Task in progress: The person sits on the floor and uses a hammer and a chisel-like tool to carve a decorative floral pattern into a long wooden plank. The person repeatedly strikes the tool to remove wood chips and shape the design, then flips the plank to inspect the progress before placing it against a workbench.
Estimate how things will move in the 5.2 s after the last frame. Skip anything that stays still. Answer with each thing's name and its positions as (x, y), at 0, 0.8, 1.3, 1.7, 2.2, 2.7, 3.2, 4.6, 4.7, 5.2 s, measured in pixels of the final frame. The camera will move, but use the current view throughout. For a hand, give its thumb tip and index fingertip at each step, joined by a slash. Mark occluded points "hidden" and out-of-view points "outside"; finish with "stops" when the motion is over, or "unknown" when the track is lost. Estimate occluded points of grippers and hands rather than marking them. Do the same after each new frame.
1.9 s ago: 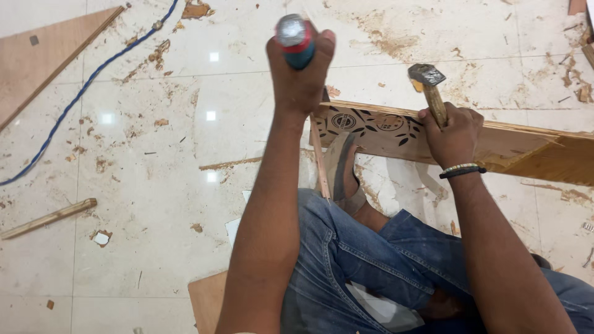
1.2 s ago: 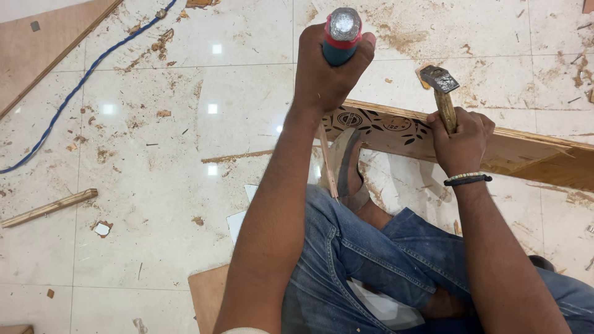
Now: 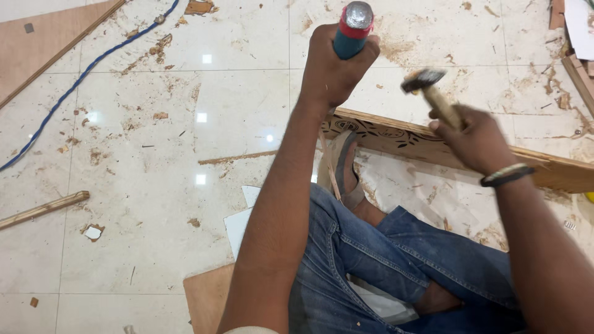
chisel with blue and red handle: (347, 45) (344, 46) (343, 51) (342, 50) (342, 54) (344, 49) (339, 59) (344, 74) (350, 64) (339, 45)
hammer with wooden handle: (445, 109) (429, 84) (413, 57) (406, 39) outside outside (511, 108) (431, 212) stops
long plywood plank with floral print: (464, 150) (464, 150) (464, 150) (464, 150) (464, 150) (464, 150) (464, 150) (488, 117) (484, 123) (503, 174)
left hand: (380, 41)/(368, 54) (375, 45)/(362, 61) (372, 47)/(359, 63) (373, 49)/(361, 65) (373, 54)/(361, 65) (367, 58)/(358, 64) (363, 58)/(355, 53) (358, 82)/(340, 86) (369, 69)/(351, 74) (369, 31)/(354, 47)
right hand: (437, 127)/(441, 125) (504, 31)/(490, 34) (440, 72)/(452, 81) (403, 71)/(436, 70) outside/(466, 1) (404, 51)/(429, 67) (500, 105)/(489, 115) (405, 141)/(418, 98) (400, 143)/(414, 101) (418, 149)/(428, 128)

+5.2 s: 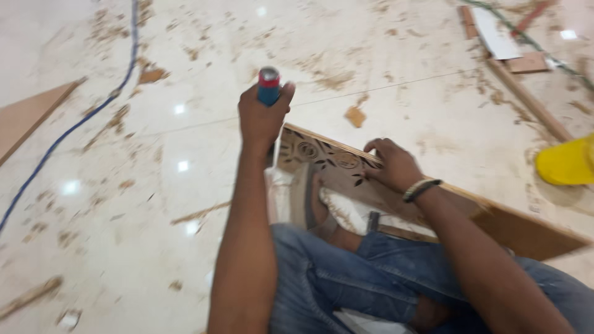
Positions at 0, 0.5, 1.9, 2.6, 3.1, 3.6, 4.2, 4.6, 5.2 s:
chisel with blue and red handle: (268, 100) (236, 88) (314, 128) (308, 121) (305, 133) (226, 100) (210, 115) (226, 107) (231, 118)
long plywood plank with floral print: (427, 197) (393, 214) (382, 225) (332, 215) (384, 203) (409, 216) (398, 216) stops
left hand: (292, 86)/(282, 99) (247, 71)/(239, 72) (338, 111)/(323, 111) (335, 110)/(320, 108) (327, 114)/(311, 124) (230, 75)/(229, 82) (207, 84)/(196, 94) (233, 83)/(232, 90) (236, 88)/(240, 99)
right hand: (366, 175)/(370, 154) (360, 178)/(365, 163) (359, 178)/(363, 166) (370, 187)/(378, 166) (385, 186)/(392, 176) (390, 189)/(393, 176) (391, 191)/(397, 182) stops

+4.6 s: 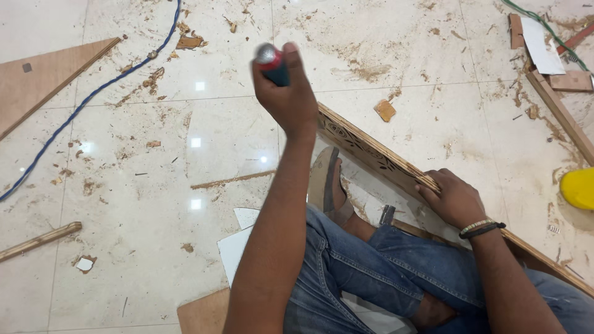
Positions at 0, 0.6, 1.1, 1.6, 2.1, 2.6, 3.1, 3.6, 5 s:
chisel with blue and red handle: (278, 74) (280, 87) (381, 117) (376, 114) (371, 111) (358, 95) (339, 92) (326, 83) (328, 83)
hammer with wooden handle: (407, 227) (407, 227) (407, 227) (407, 227) (407, 227) (407, 227) (407, 227) (407, 227) (396, 195)
long plywood plank with floral print: (438, 201) (437, 203) (402, 197) (397, 194) (400, 196) (403, 193) (409, 193) (418, 191) (437, 192)
left hand: (291, 49)/(285, 59) (290, 56)/(291, 70) (430, 115)/(416, 93) (422, 112)/(410, 90) (416, 108)/(404, 88) (393, 90)/(374, 74) (365, 86)/(349, 75) (349, 71)/(333, 55) (349, 62)/(338, 78)
right hand: (419, 187)/(424, 179) (418, 187)/(424, 180) (409, 183)/(417, 179) (408, 184)/(416, 180) (408, 184)/(417, 179) (409, 185)/(417, 180) (413, 185)/(421, 172) (417, 181)/(425, 166) (386, 189)/(389, 182)

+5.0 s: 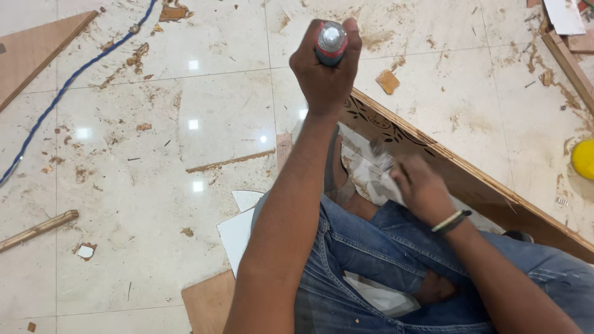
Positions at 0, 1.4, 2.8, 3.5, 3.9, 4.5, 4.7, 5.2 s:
chisel with blue and red handle: (329, 52) (338, 53) (295, 53) (301, 72) (309, 83) (284, 47) (277, 57) (290, 57)
hammer with wooden handle: (401, 174) (469, 1) (432, 153) (429, 147) (431, 144) (493, 112) (454, 127) (415, 144)
long plywood plank with floral print: (455, 178) (455, 178) (453, 188) (470, 180) (461, 172) (495, 128) (464, 145) (368, 123)
left hand: (353, 24)/(340, 45) (363, 34)/(347, 43) (313, 24)/(307, 42) (328, 70)/(307, 81) (333, 88)/(317, 89) (305, 36)/(287, 31) (298, 39)/(285, 43) (313, 37)/(303, 42)
right hand: (392, 170)/(395, 162) outside (417, 166)/(435, 150) (432, 159)/(439, 149) (440, 157)/(443, 142) (493, 124)/(496, 107) (457, 141)/(461, 131) (427, 149)/(425, 147)

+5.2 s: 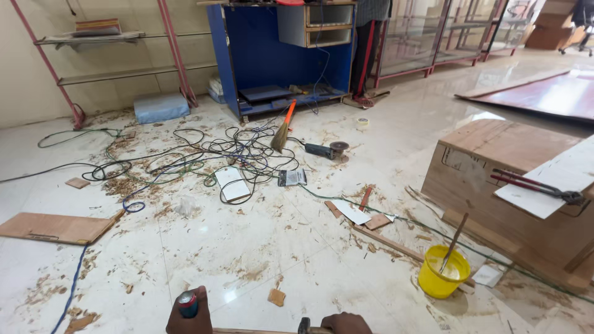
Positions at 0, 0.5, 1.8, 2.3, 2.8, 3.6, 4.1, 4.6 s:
chisel with blue and red handle: (188, 307) (194, 306) (300, 326) (293, 324) (288, 322) (278, 320) (275, 320) (270, 321)
hammer with wooden handle: (320, 329) (327, 317) outside outside outside outside outside outside
long plywood plank with floral print: (269, 331) (288, 322) outside stops
left hand: (203, 286)/(197, 292) (210, 291)/(203, 295) (319, 323)/(320, 315) (314, 325)/(312, 317) (309, 325)/(305, 316) (298, 319)/(295, 310) (295, 318)/(292, 311) (291, 318)/(288, 312)
right hand: (325, 331)/(325, 329) (329, 322)/(329, 316) (414, 331)/(410, 319) (439, 323)/(433, 317) (407, 330)/(404, 329) outside/(392, 327) (414, 327)/(409, 326) (419, 324)/(409, 323)

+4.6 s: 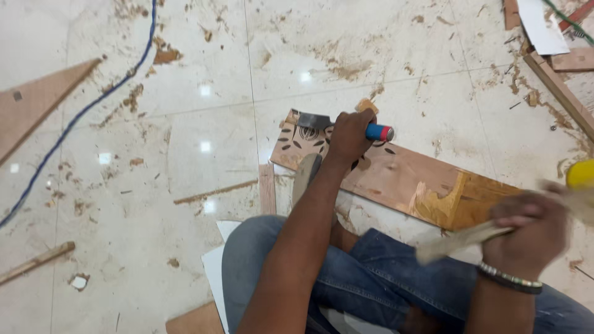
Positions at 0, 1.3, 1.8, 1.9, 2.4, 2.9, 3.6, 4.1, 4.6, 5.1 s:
chisel with blue and red handle: (347, 127) (335, 127) (332, 130) (332, 127) (325, 127) (317, 127) (349, 130) (377, 102) (362, 135) (348, 140)
hammer with wooden handle: (515, 223) (476, 199) (489, 213) (510, 211) (490, 197) (474, 192) (460, 203) (536, 206) (471, 222) (496, 207)
left hand: (371, 132)/(371, 126) (368, 130)/(362, 121) (358, 130)/(359, 124) (360, 130)/(362, 123) (353, 128)/(353, 121) (346, 128)/(347, 122) (382, 126)/(381, 118) (402, 76)/(390, 78) (413, 127)/(401, 119) (395, 129)/(387, 115)
right hand: (549, 206)/(537, 201) (479, 185)/(460, 184) (523, 179)/(506, 176) (541, 179)/(524, 171) (496, 171)/(488, 175) (442, 168)/(436, 163) (455, 188)/(451, 181) (519, 196)/(510, 189) (465, 199)/(452, 186) (479, 195)/(462, 182)

